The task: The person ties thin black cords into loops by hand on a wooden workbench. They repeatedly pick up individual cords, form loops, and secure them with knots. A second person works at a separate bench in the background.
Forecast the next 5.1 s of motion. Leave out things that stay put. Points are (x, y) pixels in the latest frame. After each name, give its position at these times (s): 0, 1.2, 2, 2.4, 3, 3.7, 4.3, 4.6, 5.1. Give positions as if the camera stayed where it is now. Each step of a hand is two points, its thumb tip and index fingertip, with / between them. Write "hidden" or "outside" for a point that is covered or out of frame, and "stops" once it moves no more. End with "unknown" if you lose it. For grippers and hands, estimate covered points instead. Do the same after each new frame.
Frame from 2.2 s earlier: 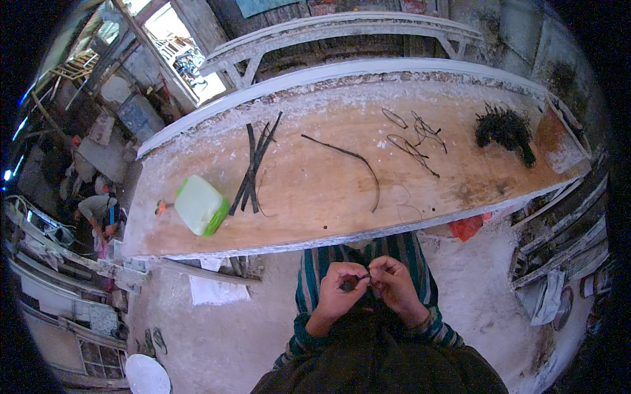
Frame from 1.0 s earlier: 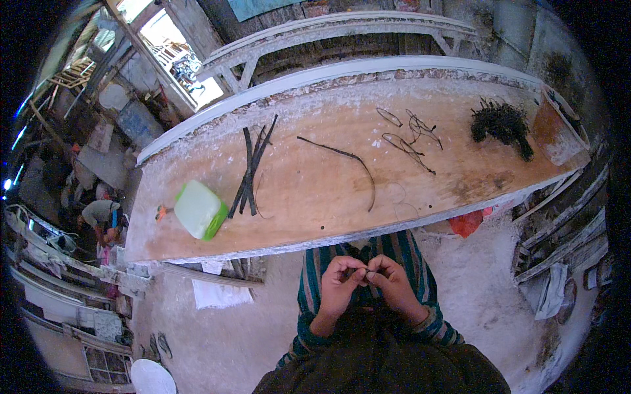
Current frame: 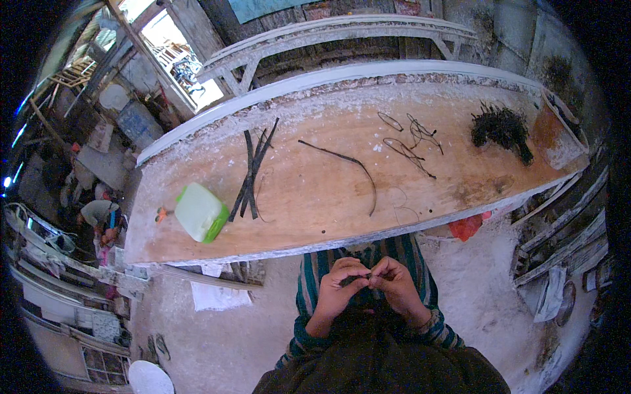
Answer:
thin black cord loop: (367, 277) (362, 282) (368, 308) (377, 310) (383, 300) (382, 274) (369, 266) (369, 273) (398, 274)
left hand: (368, 281)/(366, 271) (355, 274)/(353, 274) (373, 314)/(370, 311) (372, 315)/(367, 317) (377, 299)/(378, 289) (373, 288)/(375, 278) (348, 265)/(349, 260) (354, 268)/(350, 266) (385, 306)/(384, 300)
right hand: (373, 278)/(374, 277) (368, 286)/(378, 283) (377, 307)/(379, 305) (383, 308)/(395, 299) (406, 280)/(399, 269) (406, 263)/(405, 258) (398, 284)/(397, 273) (393, 293)/(394, 289) (402, 254)/(407, 240)

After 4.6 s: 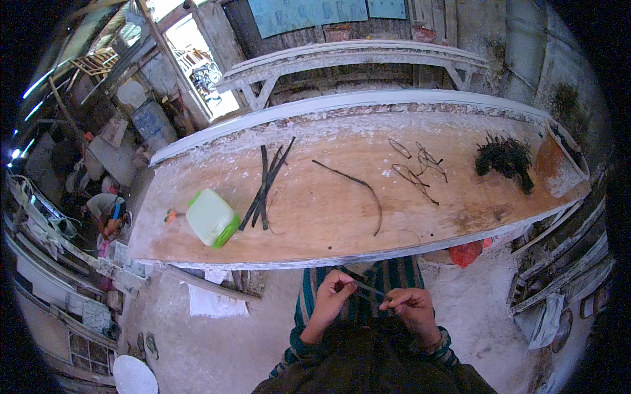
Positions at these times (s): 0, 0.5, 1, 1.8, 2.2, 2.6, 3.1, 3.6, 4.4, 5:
thin black cord loop: (370, 290) (397, 293) (379, 284) (361, 303) (406, 296) (400, 289) (337, 297) (348, 273) (383, 163) (338, 157)
left hand: (355, 285)/(351, 283) (383, 322)/(382, 317) (360, 295)/(357, 291) (352, 282)/(349, 278) (397, 324)/(395, 319) (389, 314)/(382, 307) (333, 272)/(328, 269) (336, 249)/(333, 249) (382, 182)/(375, 183) (323, 152)/(320, 156)
right hand: (391, 309)/(392, 306) (402, 275)/(407, 262) (404, 278)/(404, 274) (374, 333)/(375, 325) (411, 265)/(415, 269) (413, 264)/(414, 260) (355, 332)/(349, 327) (364, 307)/(362, 302) (385, 143)/(386, 142) (357, 165)/(357, 164)

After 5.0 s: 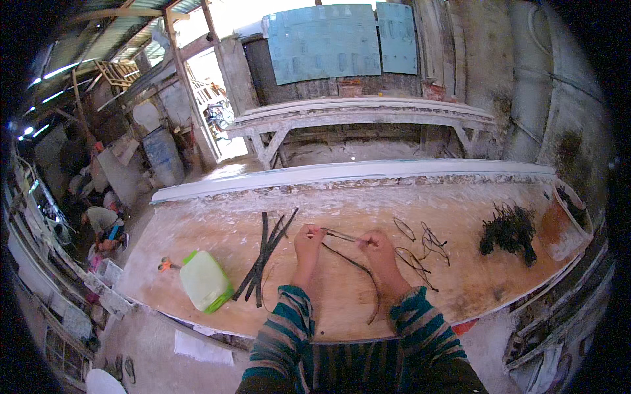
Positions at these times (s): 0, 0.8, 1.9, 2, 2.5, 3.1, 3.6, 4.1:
thin black cord loop: (340, 235) (360, 245) (329, 248) (326, 257) (343, 252) (383, 248) (371, 240) (332, 248)
left hand: (326, 228)/(322, 233) (353, 250)/(353, 248) (321, 230)/(316, 231) (321, 231)/(318, 233) (341, 241)/(340, 241) (383, 271)/(374, 273) (360, 249)/(356, 250) (322, 232)/(318, 231)
right hand: (359, 247)/(359, 246) (366, 244)/(367, 243) (345, 270)/(344, 265) (336, 278)/(334, 274) (347, 266)/(348, 264) (382, 229)/(381, 225) (383, 229)/(384, 228) (348, 260)/(343, 260)

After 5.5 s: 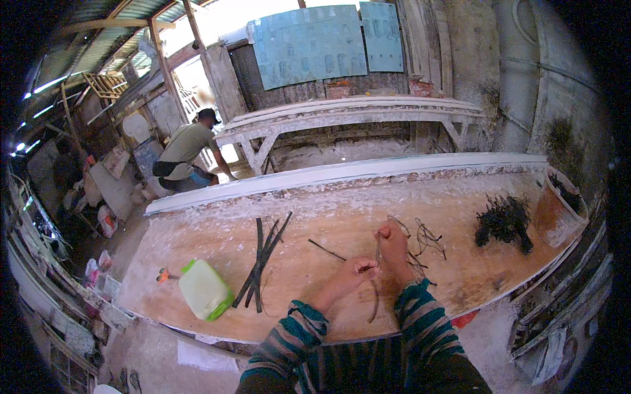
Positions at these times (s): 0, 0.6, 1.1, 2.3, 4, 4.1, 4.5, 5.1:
thin black cord loop: (378, 250) (348, 235) (330, 257) (375, 248) (402, 275) (412, 272) (423, 256) hidden
flat black cord strip: (375, 288) (375, 288) (375, 288) (375, 288) (375, 288) (375, 288) (362, 266) (359, 260)
left hand: (379, 271)/(377, 271) (331, 239)/(333, 237) (321, 235)/(319, 237) (373, 266)/(374, 265) (349, 255)/(350, 249) (352, 258)/(353, 250) (346, 263)/(349, 255) (348, 246)/(347, 243)
right hand: (378, 232)/(381, 231) (369, 234)/(369, 232) (339, 277)/(337, 273) (372, 231)/(374, 227) (384, 287)/(389, 286) (392, 286)/(397, 285) (428, 259)/(436, 252) (381, 285)/(382, 278)

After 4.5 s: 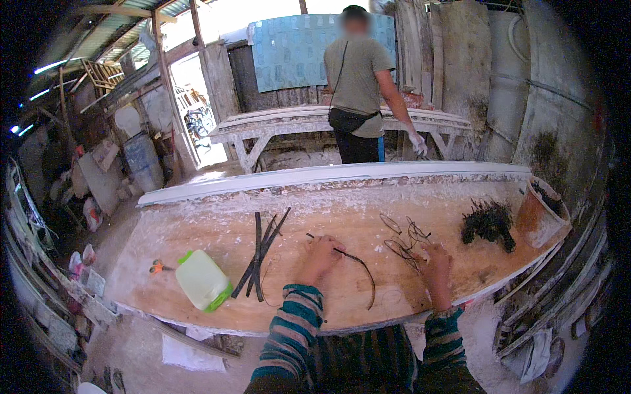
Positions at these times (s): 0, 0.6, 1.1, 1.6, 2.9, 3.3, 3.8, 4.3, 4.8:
flat black cord strip: (357, 259) (354, 250) (352, 254) (361, 263) (357, 199) (356, 199) (355, 201) (354, 197) (348, 208)
left hand: (340, 258)/(342, 250) (343, 240)/(342, 238) (341, 236)/(342, 233) (344, 239)/(345, 236) (347, 244)/(348, 236) (347, 243)/(347, 234) (346, 242)/(346, 233) (342, 236)/(344, 232) (337, 234)/(339, 237)
right hand: (418, 253)/(424, 247) (375, 276)/(376, 270) (391, 288)/(388, 288) (416, 302)/(412, 300) (348, 233)/(348, 233) (348, 233)/(348, 233) (348, 232)/(348, 233) (347, 233)/(343, 234) (341, 237)/(345, 238)

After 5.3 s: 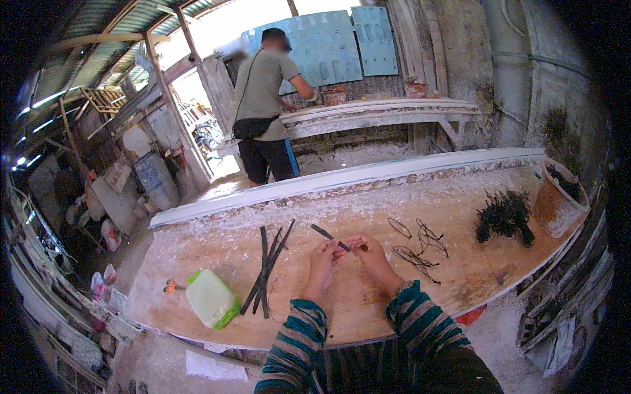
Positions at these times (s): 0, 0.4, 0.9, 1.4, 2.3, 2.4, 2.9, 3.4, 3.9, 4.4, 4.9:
flat black cord strip: (324, 233) (325, 233) (328, 235) (327, 232) (322, 223) (320, 222) (328, 222) (332, 224) (335, 224) (334, 224) (341, 225)
left hand: (334, 240)/(339, 245) (336, 240)/(340, 245) (337, 242)/(341, 246) (338, 241)/(342, 244) (338, 241)/(338, 243) (336, 240)/(336, 242) (341, 244)/(338, 243) stops

